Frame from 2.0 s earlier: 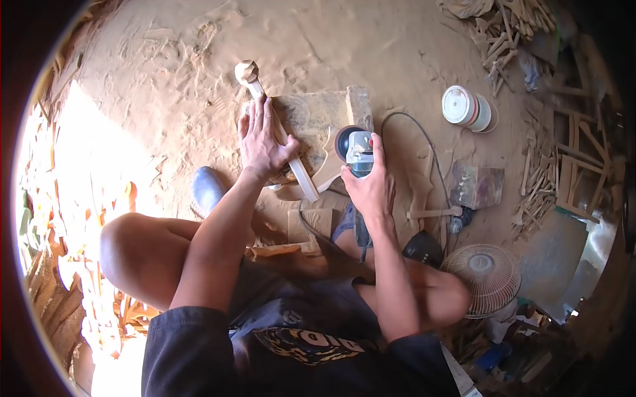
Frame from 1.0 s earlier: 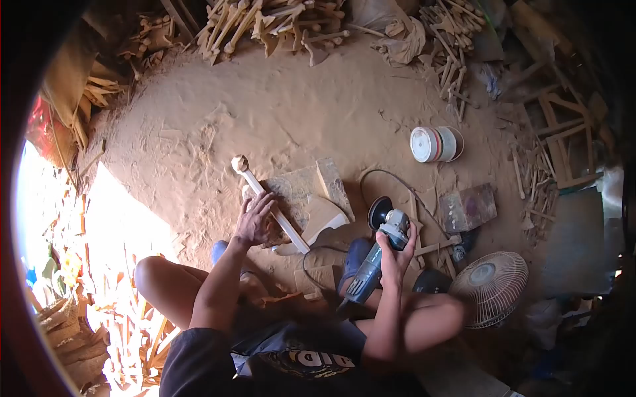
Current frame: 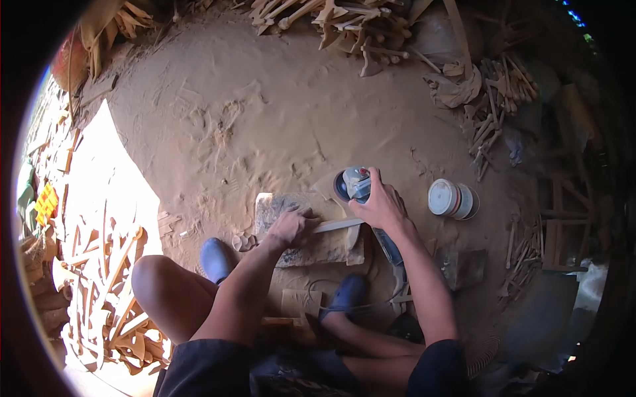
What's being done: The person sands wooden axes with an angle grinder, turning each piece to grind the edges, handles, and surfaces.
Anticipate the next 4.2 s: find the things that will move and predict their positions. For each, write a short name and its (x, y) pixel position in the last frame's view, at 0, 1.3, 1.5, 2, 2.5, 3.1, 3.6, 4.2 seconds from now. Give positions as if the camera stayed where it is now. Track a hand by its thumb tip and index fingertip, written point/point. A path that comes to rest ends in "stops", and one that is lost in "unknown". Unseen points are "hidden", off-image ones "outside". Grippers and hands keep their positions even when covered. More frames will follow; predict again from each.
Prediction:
wooden axe with knobbed handle: (320, 227) (322, 224) (324, 225) (328, 225) (288, 253) (279, 238) (279, 241) (278, 246)
blue corded angle grinder: (376, 214) (371, 180) (381, 183) (445, 244) (446, 306) (389, 297) (355, 290) (332, 287)
left hand: (318, 237)/(322, 222) (314, 233)/(318, 219) (315, 234)/(319, 219) (314, 239)/(321, 220) (282, 248)/(292, 231) (289, 215)/(284, 203) (295, 217)/(294, 212) (293, 210)/(289, 215)
right hand: (358, 202)/(373, 171) (355, 168)/(367, 141) (366, 168)/(380, 146) (435, 228)/(458, 205) (477, 289)/(462, 281) (378, 284)/(404, 254) (342, 283)/(364, 244) (319, 279)/(328, 243)

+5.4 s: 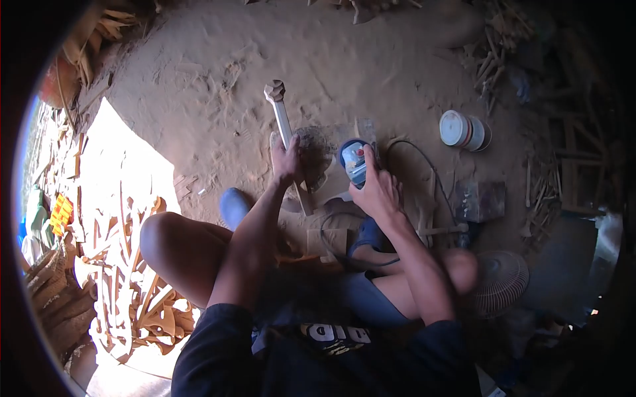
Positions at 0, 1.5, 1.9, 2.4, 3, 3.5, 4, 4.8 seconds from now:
blue corded angle grinder: (366, 191) (352, 208) (359, 193) (373, 205) (349, 217) (348, 213) (352, 195) (414, 223)
right hand: (356, 186)/(369, 146) (342, 211)/(342, 171) (350, 195)/(352, 154) (362, 202)/(373, 161) (340, 217)/(342, 178) (338, 214)/(340, 175) (344, 199)/(339, 158) (408, 205)/(438, 184)

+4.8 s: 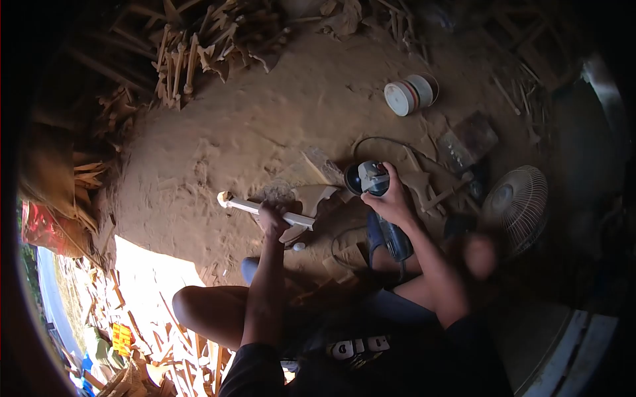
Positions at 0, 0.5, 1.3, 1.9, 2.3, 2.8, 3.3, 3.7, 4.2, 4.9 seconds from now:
blue corded angle grinder: (383, 206) (369, 214) (369, 208) (366, 209) (351, 221) (346, 225) (347, 218) (346, 214) (351, 217) (353, 216)
right hand: (365, 196)/(384, 161) (350, 208)/(363, 173) (352, 199)/(367, 166) (348, 202)/(361, 169) (332, 222)/(335, 184) (327, 228)/(330, 190) (328, 217)/(332, 181) (326, 211)/(333, 175) (330, 213)/(337, 176) (337, 208)/(343, 173)

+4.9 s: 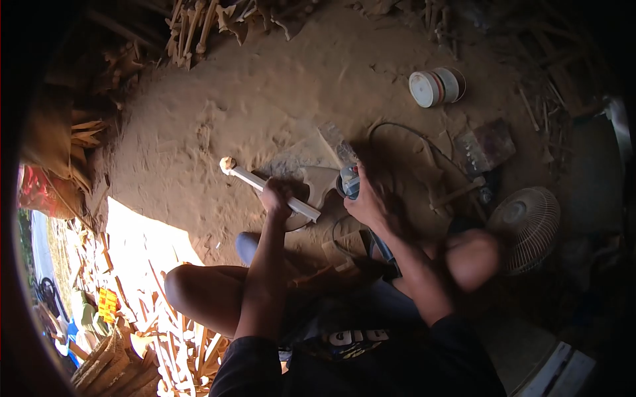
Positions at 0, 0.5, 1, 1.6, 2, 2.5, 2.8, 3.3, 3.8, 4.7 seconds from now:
wooden axe with knobbed handle: (293, 201) (289, 196) (298, 165) (316, 177) (309, 199) (306, 202) (307, 201) (311, 195) (314, 189) (312, 189)
blue corded angle grinder: (366, 207) (428, 183) (470, 186) (429, 189) (354, 215) (351, 216) (350, 216) (353, 200) (359, 190) (363, 188)
left hand: (273, 176)/(274, 181) (276, 170)/(275, 177) (277, 179)/(282, 173) (305, 224)/(299, 212) (292, 236)/(288, 229) (286, 238)/(286, 227) (283, 238)/(288, 227) (288, 236)/(286, 226) (285, 233)/(285, 228) (286, 235)/(285, 234)
right hand: (350, 196)/(362, 160) (413, 163)/(450, 127) (464, 163)/(501, 137) (413, 174)/(450, 134) (336, 218)/(346, 174) unknown

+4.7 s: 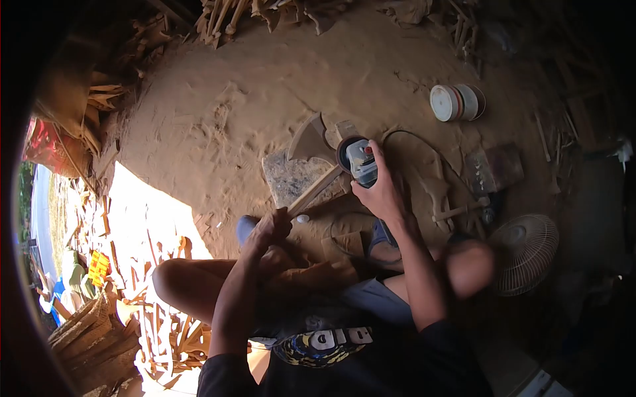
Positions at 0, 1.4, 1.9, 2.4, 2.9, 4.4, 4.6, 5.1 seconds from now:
wooden axe with knobbed handle: (321, 183) (312, 181) (307, 185) (311, 181) (317, 179) (316, 180) (303, 173) (313, 173)
blue corded angle grinder: (373, 189) (360, 212) (346, 216) (353, 211) (365, 202) (381, 197) (392, 194) (410, 186)
left hand: (288, 224)/(288, 223) (281, 218)/(280, 216) (281, 218)/(279, 213) (282, 217)/(280, 214) (281, 218)/(280, 211) (282, 216)/(279, 209) (274, 211)/(270, 205) (278, 215)/(281, 205)
right hand: (354, 183)/(373, 141) (339, 207)/(357, 166) (328, 216)/(342, 174) (338, 212)/(355, 172) (352, 201)/(369, 164) (365, 180)/(387, 157) (377, 177)/(404, 154) (396, 172)/(430, 143)

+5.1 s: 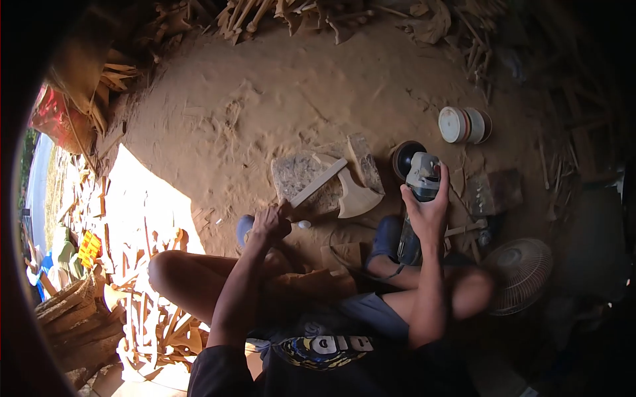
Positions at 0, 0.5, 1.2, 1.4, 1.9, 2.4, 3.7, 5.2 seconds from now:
wooden axe with knobbed handle: (321, 180) (314, 192) (318, 187) (318, 186) (324, 183) (327, 181) (320, 197) (319, 201)
blue corded angle grinder: (418, 201) (346, 216) (351, 203) (354, 200) (365, 190) (369, 187) (349, 227) (338, 240)
right hand: (407, 187)/(442, 162) (332, 218)/(346, 176) (337, 202)/(348, 164) (340, 197)/(351, 160) (352, 185)/(366, 150) (358, 183)/(371, 150) (337, 230)/(343, 185) (324, 241)/(334, 198)

